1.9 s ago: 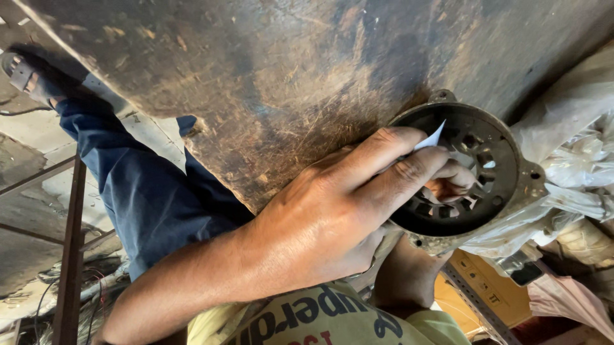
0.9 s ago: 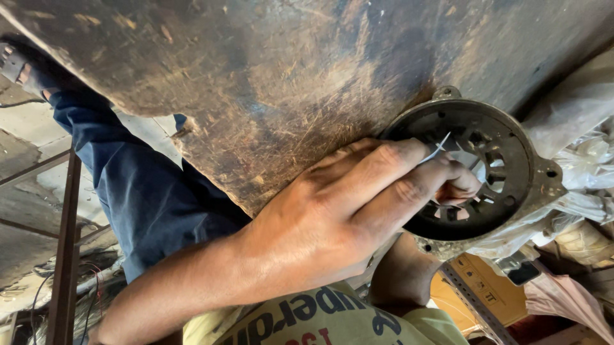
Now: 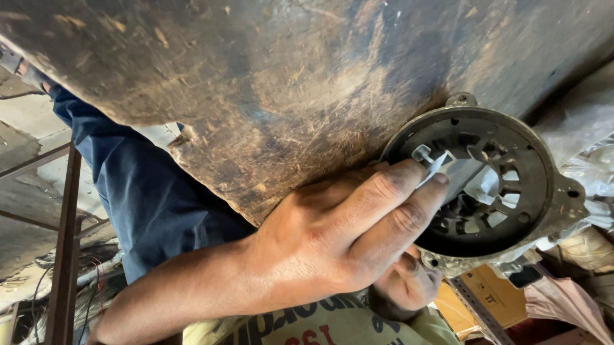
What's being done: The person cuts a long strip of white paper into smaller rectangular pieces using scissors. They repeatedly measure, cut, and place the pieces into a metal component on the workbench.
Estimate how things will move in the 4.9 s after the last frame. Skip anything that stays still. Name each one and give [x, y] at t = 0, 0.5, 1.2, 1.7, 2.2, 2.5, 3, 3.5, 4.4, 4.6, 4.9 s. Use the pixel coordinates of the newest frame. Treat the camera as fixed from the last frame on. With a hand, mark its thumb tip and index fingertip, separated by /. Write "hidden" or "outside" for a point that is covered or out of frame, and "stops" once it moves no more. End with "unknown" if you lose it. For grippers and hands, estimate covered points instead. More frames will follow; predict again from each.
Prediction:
metal motor stator housing: [470, 184] [457, 182] outside outside outside outside outside stops
small white paper template piece: [436, 168] [422, 173] [415, 198] hidden hidden hidden [227, 274] hidden hidden hidden [104, 278]
left hand: [410, 243]/[437, 182] [423, 249]/[424, 186] [402, 255]/[436, 223] [400, 278]/[378, 179] [375, 247]/[412, 174] [373, 239]/[414, 180] [258, 260]/[247, 272] [212, 232]/[205, 224] [85, 288]/[69, 281] [72, 297]/[60, 286] [94, 275]/[89, 265]
right hand: [437, 222]/[437, 186] [430, 256]/[427, 220] [372, 260]/[381, 240] [431, 262]/[485, 204] [413, 252]/[456, 205] [410, 259]/[463, 212] [426, 260]/[463, 231] [268, 294]/[259, 289] [231, 240]/[211, 231] [225, 231]/[202, 222] [223, 214]/[210, 182]

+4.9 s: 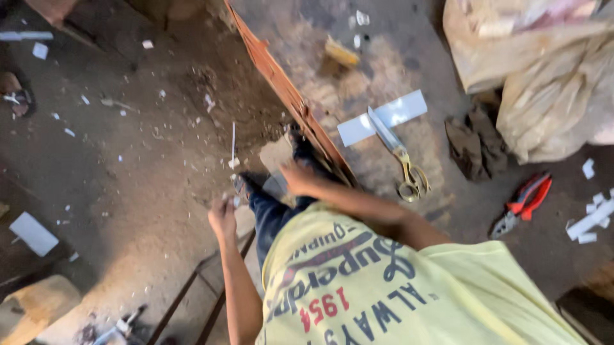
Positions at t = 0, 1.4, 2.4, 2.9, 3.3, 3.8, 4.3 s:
brass-handled scissors: [401, 156] [386, 163] [354, 186] [353, 184] [353, 185] [384, 161] [403, 173]
long white paper strip: [382, 118] [359, 135] [367, 129] [369, 129] [370, 129] [391, 128] [391, 128]
small white paper template piece: [233, 201] [323, 146] [329, 141] [329, 144] [330, 144] [336, 149] [337, 139]
small white paper rectangle: hidden hidden hidden hidden hidden [341, 147] [370, 140]
left hand: [231, 193]/[231, 190] [324, 150]/[317, 136] [328, 145]/[320, 131] [329, 147]/[320, 133] [331, 147]/[321, 134] [337, 152]/[331, 133] [340, 139]/[343, 127]
right hand: [285, 188]/[279, 167] [400, 192]/[402, 175] [373, 213]/[365, 221] [356, 203]/[362, 217] [351, 208]/[362, 218] [380, 195]/[389, 193] [373, 142]/[374, 136]

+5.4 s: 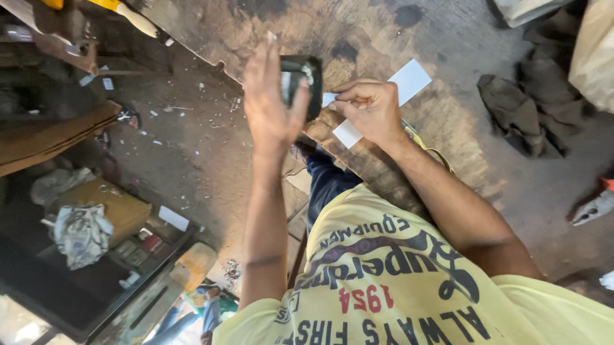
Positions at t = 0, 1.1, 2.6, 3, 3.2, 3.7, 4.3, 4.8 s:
metal motor stator housing: [299, 86] [301, 84] hidden [303, 81] [296, 77] [309, 80] [313, 75] [341, 87]
brass-handled scissors: [418, 142] [418, 142] [418, 142] [418, 142] [418, 142] hidden hidden [451, 126]
small white paper template piece: [272, 37] hidden hidden hidden hidden [267, 68] [272, 73] [319, 152]
small white paper rectangle: [329, 100] hidden [320, 90] hidden hidden hidden hidden hidden
left hand: [302, 79]/[270, 38] [314, 75]/[294, 51] unknown
right hand: [335, 104]/[335, 98] [331, 89]/[332, 89] [331, 90]/[325, 67] [340, 90]/[342, 63] [332, 103]/[343, 67] [355, 114]/[371, 84] [363, 112]/[373, 82] [457, 181]/[461, 156]

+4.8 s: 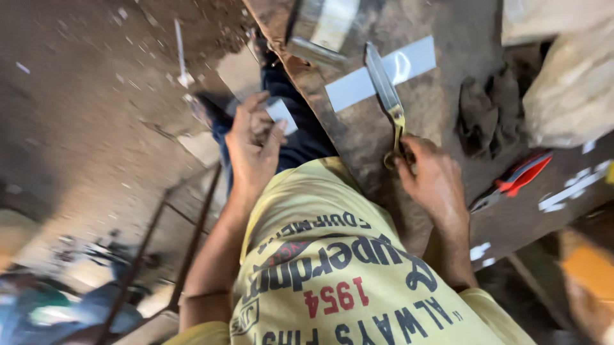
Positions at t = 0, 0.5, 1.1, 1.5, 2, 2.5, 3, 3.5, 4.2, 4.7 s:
brass-handled scissors: [393, 107] [376, 121] [352, 145] [356, 146] [363, 142] [366, 141] [362, 169] [346, 153] [343, 150] [391, 124]
long white paper strip: [381, 74] [381, 74] [381, 74] [381, 74] [357, 90] [356, 88] [356, 88] [358, 87] [362, 88] [379, 82]
small white paper template piece: [281, 116] [330, 132] [332, 144] [309, 142] [309, 107] [311, 106] [312, 106] [313, 105] [316, 107] [337, 115]
left hand: [283, 120]/[265, 95] [327, 134]/[333, 125] [328, 133]/[337, 133] [301, 138]/[309, 130] [309, 112]/[295, 94] [311, 110]/[299, 94] [311, 110]/[301, 93] [313, 109]/[301, 92] [316, 112]/[304, 95] [336, 120]/[327, 91]
right hand: [401, 157]/[407, 134] [394, 160]/[404, 159] [377, 179]/[384, 191] [376, 179]/[390, 192] [376, 175]/[389, 186] [376, 173]/[387, 184] [394, 200]/[386, 204] [373, 182]/[363, 194] [349, 185]/[360, 192] [398, 165]/[406, 152]

